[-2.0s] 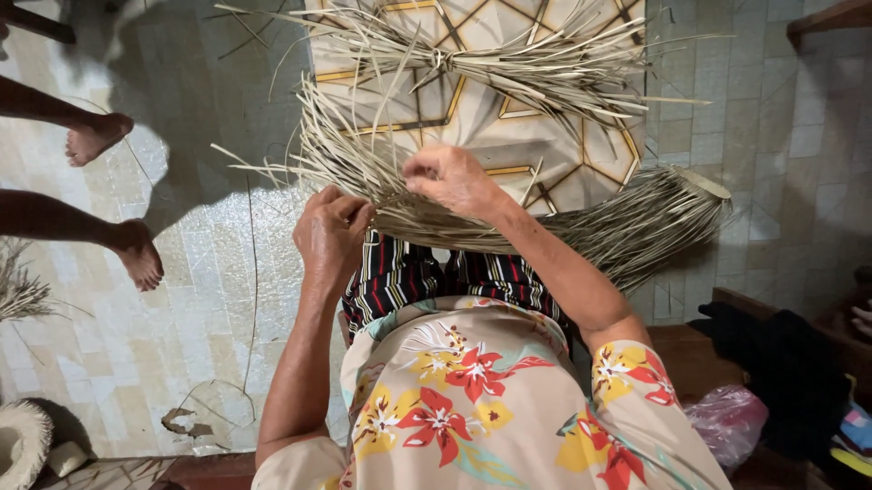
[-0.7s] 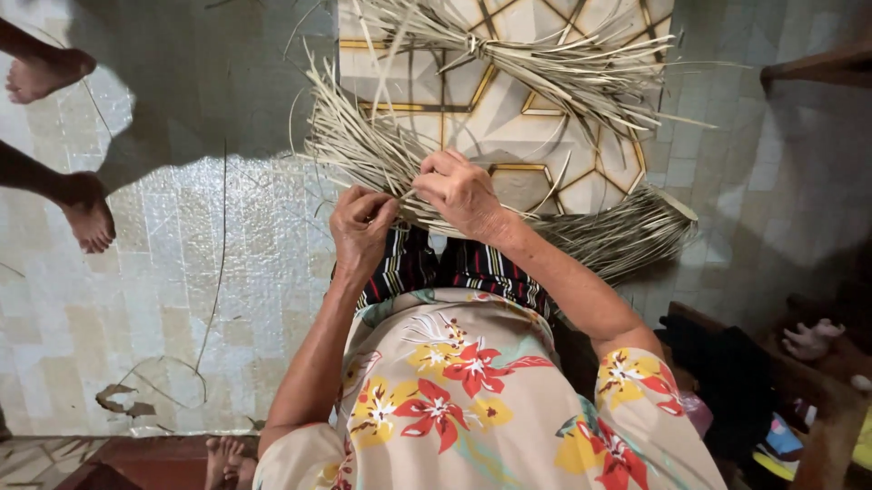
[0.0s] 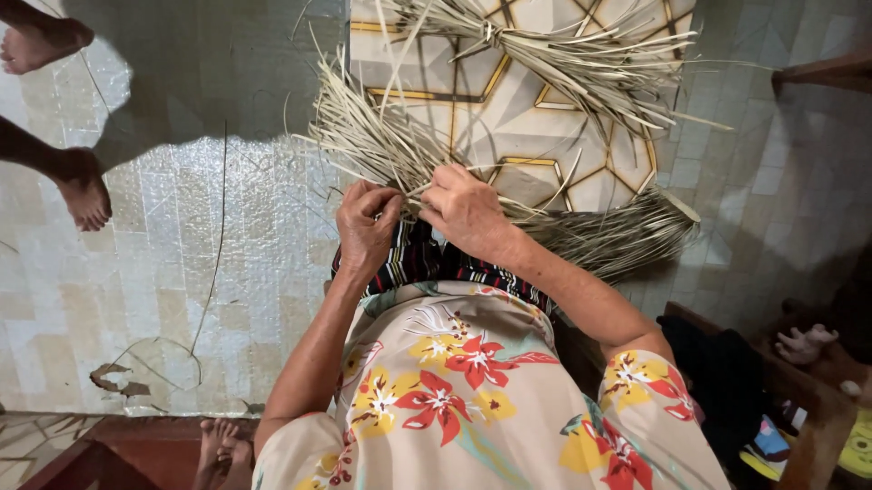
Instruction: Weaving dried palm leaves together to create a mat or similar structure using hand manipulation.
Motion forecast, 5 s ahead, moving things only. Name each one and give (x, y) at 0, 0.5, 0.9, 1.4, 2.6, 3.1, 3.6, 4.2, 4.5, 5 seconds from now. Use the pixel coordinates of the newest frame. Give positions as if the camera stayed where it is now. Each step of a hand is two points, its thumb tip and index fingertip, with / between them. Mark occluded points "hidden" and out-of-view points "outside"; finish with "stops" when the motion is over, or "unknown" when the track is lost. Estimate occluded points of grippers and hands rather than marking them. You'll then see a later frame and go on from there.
left hand: (400, 195)/(400, 194) (403, 201)/(404, 198) (404, 208)/(404, 203) (408, 207)/(409, 204) (413, 205)/(409, 202) (413, 206)/(414, 193) (418, 205)/(417, 207) (422, 211)/(417, 212) stops
right hand: (419, 208)/(427, 203) (425, 217)/(422, 216) (425, 192)/(409, 183) (416, 184)/(400, 181) (422, 219)/(424, 218) (420, 221)/(422, 221) (420, 221)/(422, 221) (436, 220)/(448, 215) (437, 219)/(443, 220) (437, 234)/(453, 230)

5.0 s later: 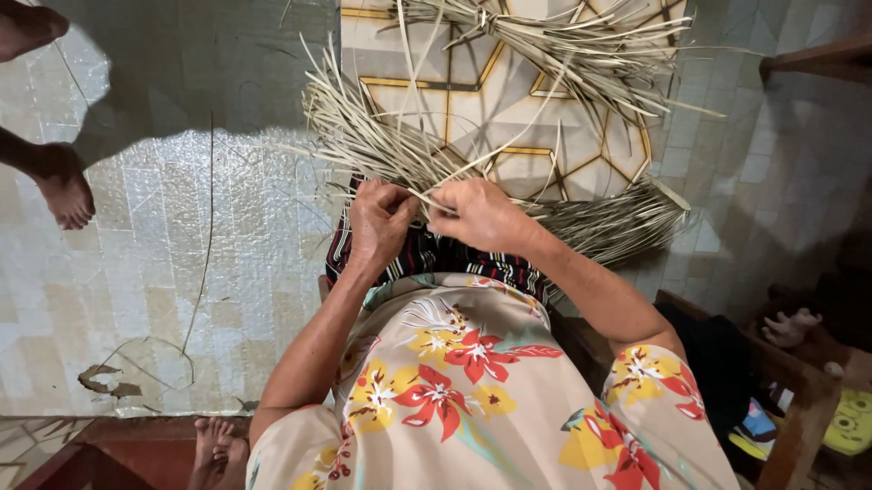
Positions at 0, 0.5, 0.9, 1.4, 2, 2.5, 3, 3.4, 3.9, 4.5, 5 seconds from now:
right hand: (431, 227)/(447, 222) (426, 191)/(410, 166) (420, 200)/(424, 194) (420, 219)/(433, 213) (432, 212)/(453, 223) (438, 193)/(426, 187) (424, 188)/(435, 187) (422, 212)/(427, 202) (432, 210)/(447, 207) (435, 194)/(439, 201) (425, 195)/(444, 197)

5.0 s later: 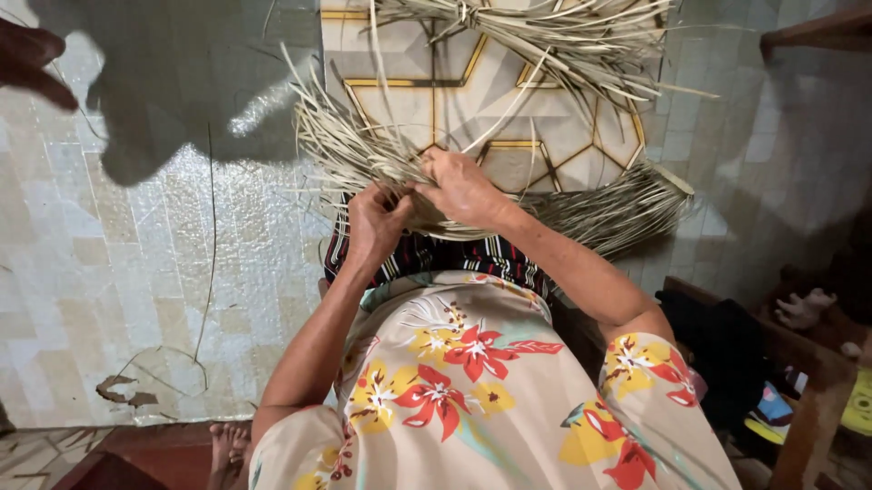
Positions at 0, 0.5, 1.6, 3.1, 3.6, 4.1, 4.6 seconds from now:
left hand: (408, 196)/(402, 211) (413, 193)/(401, 212) (411, 192)/(400, 210) (417, 188)/(414, 192) (422, 178)/(419, 192) (313, 48)/(278, 50) (380, 188)/(383, 187)
right hand: (415, 193)/(434, 193) (412, 214)/(416, 200) (420, 199)/(419, 207) (622, 153)/(640, 123) (438, 246)/(439, 192) (447, 213)/(450, 214) (436, 217)/(444, 206)

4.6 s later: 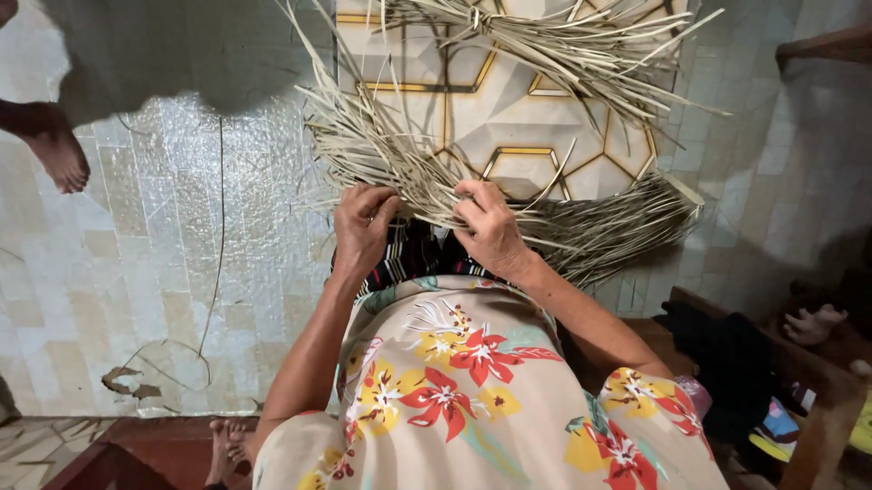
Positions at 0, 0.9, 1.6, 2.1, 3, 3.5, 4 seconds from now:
partly woven palm leaf strip with long loose ends: (470, 211) (469, 217) (475, 216) (475, 216) (480, 209) (483, 210) (487, 205)
left hand: (392, 192)/(395, 191) (403, 198)/(402, 198) (401, 197)/(398, 197) (407, 207)/(401, 206) (409, 206)/(407, 205) (423, 189)/(422, 198) (397, 167)/(393, 178)
right hand: (446, 223)/(455, 212) (410, 189)/(412, 185) (407, 213)/(397, 216) (418, 206)/(417, 205) (429, 232)/(440, 199) (440, 204)/(446, 203) (440, 204)/(444, 207)

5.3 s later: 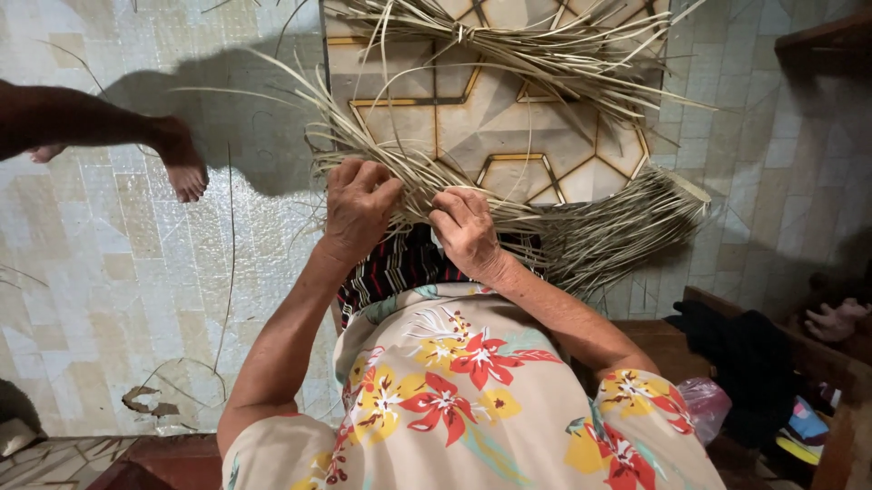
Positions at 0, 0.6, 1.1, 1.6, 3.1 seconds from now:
left hand: (403, 184)/(396, 191) (389, 188)/(388, 189) (396, 203)/(386, 202) (398, 209)/(395, 204) (408, 213)/(402, 220)

